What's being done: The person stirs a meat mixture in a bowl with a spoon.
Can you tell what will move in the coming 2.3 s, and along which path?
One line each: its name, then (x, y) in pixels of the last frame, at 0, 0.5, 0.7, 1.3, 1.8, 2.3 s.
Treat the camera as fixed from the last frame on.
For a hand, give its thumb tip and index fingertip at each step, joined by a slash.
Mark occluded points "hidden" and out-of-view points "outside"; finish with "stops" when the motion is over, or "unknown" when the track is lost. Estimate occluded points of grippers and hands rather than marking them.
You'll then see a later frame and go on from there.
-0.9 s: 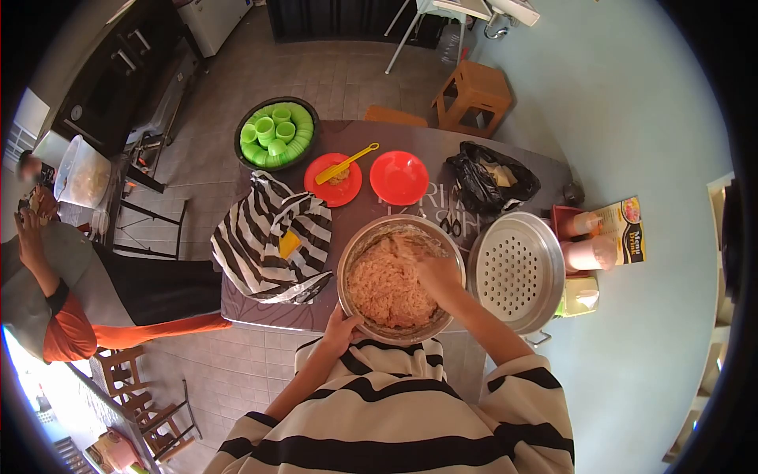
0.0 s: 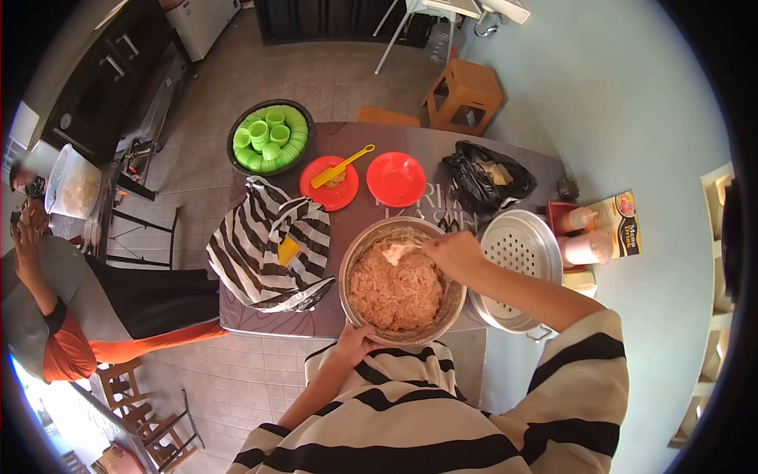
metal spoon: (403, 249) (440, 275) (439, 309) (383, 277) (439, 282) (418, 306)
right hand: (441, 254)/(438, 247) (464, 281)/(464, 278) (457, 307)/(458, 308) (392, 290)/(403, 296) (461, 300)/(462, 306) (422, 315)/(425, 314)

